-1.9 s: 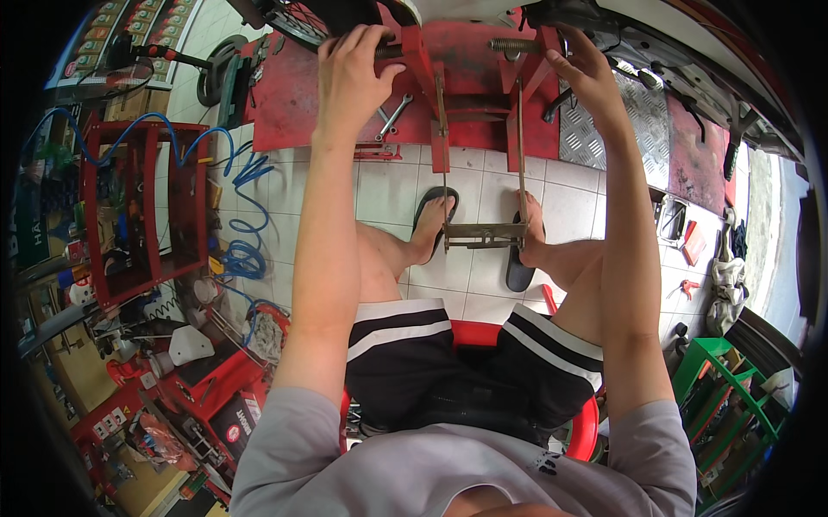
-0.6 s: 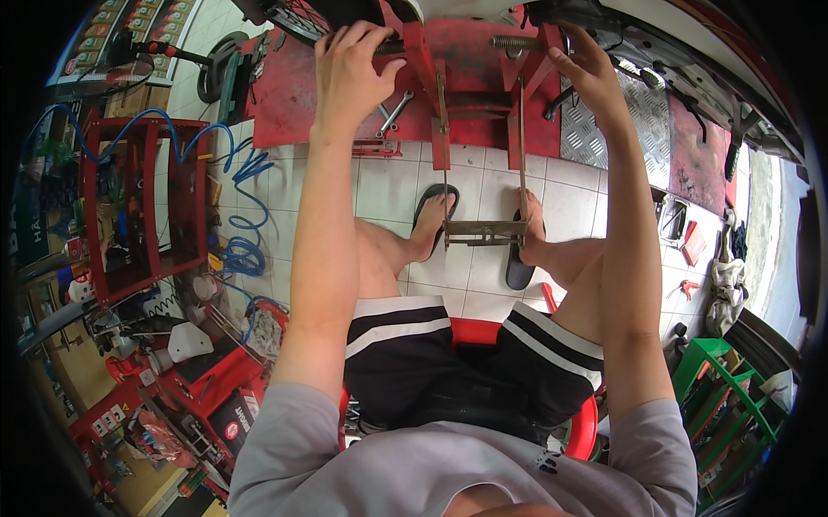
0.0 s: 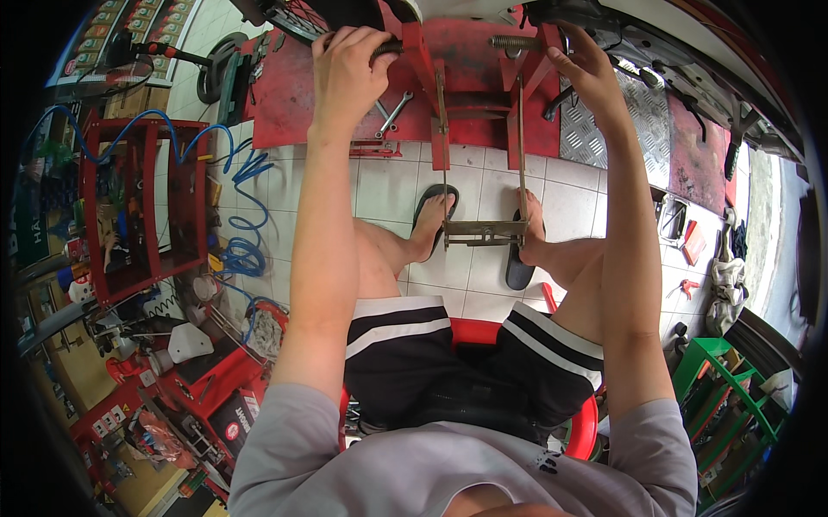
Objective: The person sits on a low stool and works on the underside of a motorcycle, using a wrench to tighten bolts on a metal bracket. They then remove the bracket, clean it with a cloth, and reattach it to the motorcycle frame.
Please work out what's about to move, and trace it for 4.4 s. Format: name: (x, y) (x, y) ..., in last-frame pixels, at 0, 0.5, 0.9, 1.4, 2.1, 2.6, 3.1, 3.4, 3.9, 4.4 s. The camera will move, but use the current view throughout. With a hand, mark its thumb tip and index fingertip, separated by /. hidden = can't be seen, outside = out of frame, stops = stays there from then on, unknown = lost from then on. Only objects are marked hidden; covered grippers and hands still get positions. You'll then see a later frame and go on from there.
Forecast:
short threaded metal rod: (386, 48) (384, 47) (383, 47) (370, 49) (405, 125) stops
left hand: (390, 55)/(390, 35) (389, 52)/(387, 37) (388, 51)/(384, 36) (370, 56)/(367, 48) (405, 130)/(400, 129) (401, 121)/(390, 118) (482, 98)/(471, 90) (497, 48)/(497, 45) (498, 39)/(495, 39) (499, 39)/(497, 40)
right hand: (548, 49)/(550, 25) (547, 48)/(549, 22) (547, 48)/(549, 22) (547, 48)/(549, 22) (562, 51)/(553, 25) (552, 46)/(552, 51) (579, 36)/(547, 42) (578, 30)/(546, 33) (603, 34)/(571, 26) (595, 33)/(556, 28)

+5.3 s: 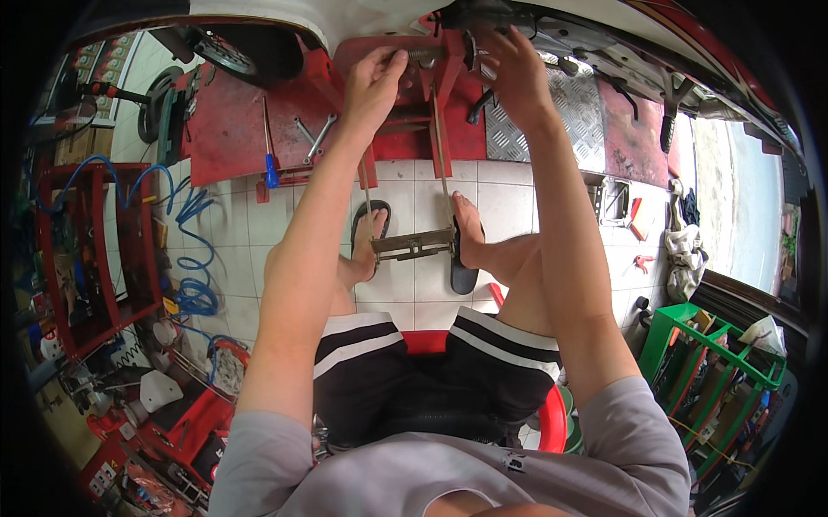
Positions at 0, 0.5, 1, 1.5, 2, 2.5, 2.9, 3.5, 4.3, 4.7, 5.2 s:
threaded screw with handwheel: (436, 54) (436, 55) (436, 55) (436, 55) (436, 55) (446, 54) (448, 56) (453, 57) (454, 55) (458, 54) (461, 55)
left hand: (407, 53)/(409, 55) (383, 41)/(379, 47) (417, 401)/(427, 354) (393, 399)/(397, 376) (364, 40)/(369, 40) (406, 46)/(412, 71) (449, 60)/(446, 70) (451, 60)/(440, 65) stops
right hand: (513, 29)/(474, 29) (569, 25)/(528, 24) (542, 158)/(506, 160) (500, 189)/(473, 191) (606, 38)/(572, 26) (497, 38)/(475, 42) (509, 32)/(484, 29) (525, 33)/(489, 31) (528, 33)/(492, 29) (531, 32)/(494, 27) (523, 34)/(493, 30)

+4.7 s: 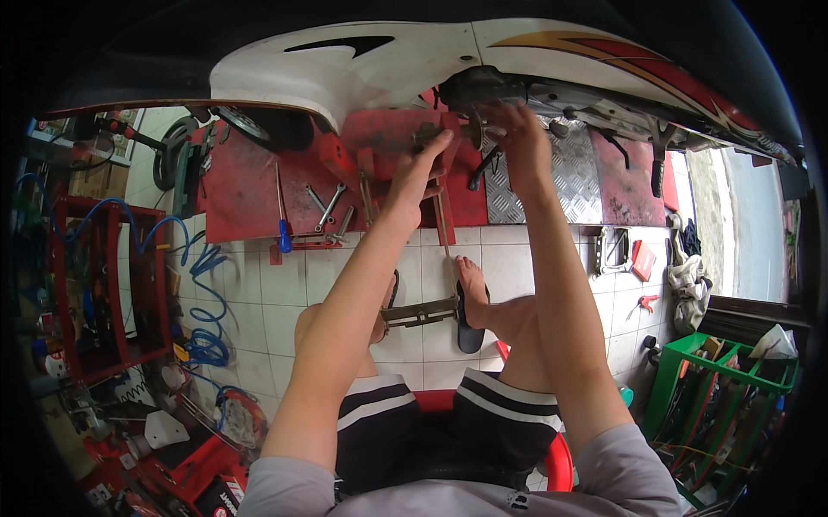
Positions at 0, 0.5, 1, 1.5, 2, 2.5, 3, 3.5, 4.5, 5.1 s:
left hand: (450, 139)/(437, 139) (449, 137)/(439, 142) (450, 134)/(441, 142) (449, 134)/(439, 142) (449, 136)/(436, 141) (448, 136)/(438, 139) (446, 136)/(435, 140) (446, 136)/(436, 140) (439, 129)/(438, 147) (430, 132)/(426, 136)
right hand: (521, 103)/(487, 100) (514, 105)/(486, 102) (523, 101)/(495, 100) (524, 102)/(490, 98) (518, 103)/(492, 101) (526, 101)/(498, 94) (512, 102)/(486, 100) (516, 103)/(490, 101) (539, 101)/(521, 121) (532, 101)/(507, 96)

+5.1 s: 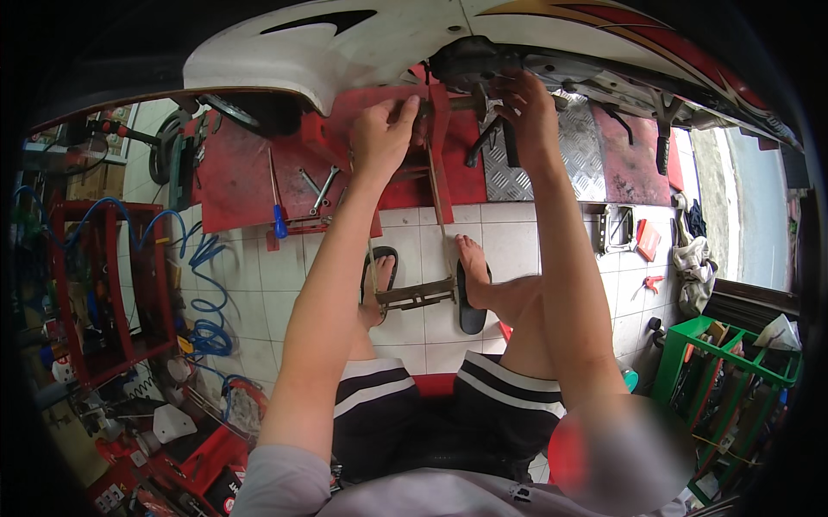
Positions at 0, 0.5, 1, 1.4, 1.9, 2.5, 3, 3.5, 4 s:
left hand: (420, 108)/(417, 113) (434, 110)/(419, 99) (450, 107)/(432, 97) stops
right hand: (527, 73)/(501, 69) (515, 74)/(481, 77) (535, 72)/(487, 71) (536, 72)/(494, 67) (539, 72)/(496, 66) (546, 71)/(495, 61) (551, 72)/(503, 60) (536, 75)/(497, 68) (535, 80)/(497, 67)

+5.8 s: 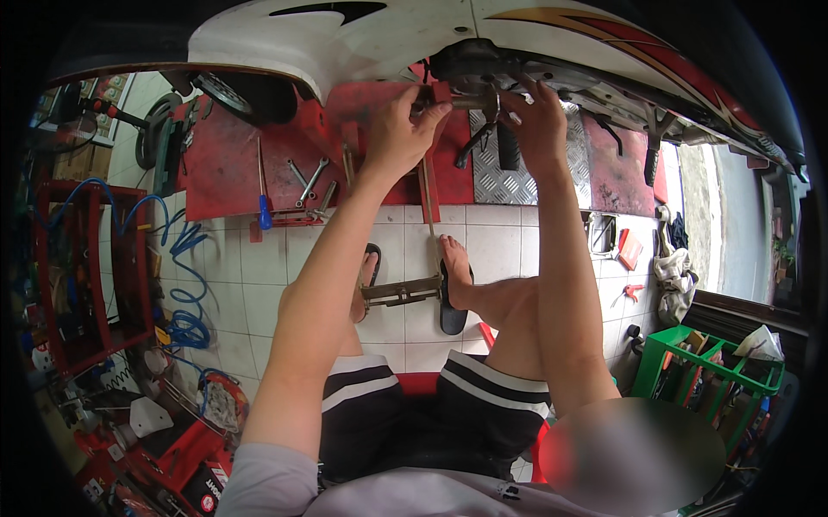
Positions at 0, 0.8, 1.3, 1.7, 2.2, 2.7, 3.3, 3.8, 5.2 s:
right hand: (557, 84)/(522, 69) (553, 84)/(519, 68) (551, 85)/(518, 70) (561, 87)/(525, 68) (559, 84)/(523, 64) (554, 86)/(523, 69) (565, 89)/(528, 65) (540, 84)/(506, 69) (511, 90)/(503, 72)

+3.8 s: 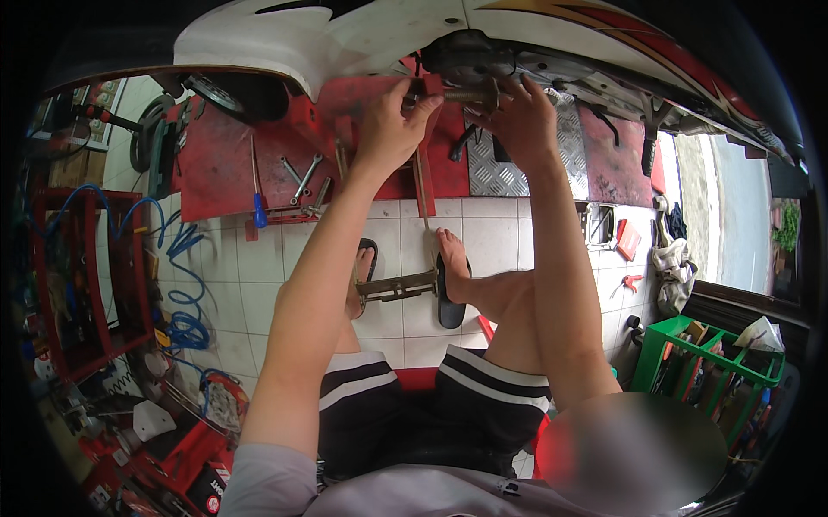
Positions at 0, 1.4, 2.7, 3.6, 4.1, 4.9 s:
left hand: (443, 95)/(425, 86) (444, 96)/(420, 99) stops
right hand: (533, 75)/(499, 60) (504, 81)/(496, 63) (542, 74)/(506, 58) (540, 78)/(505, 66) (506, 77)/(477, 86) (499, 78)/(476, 86)

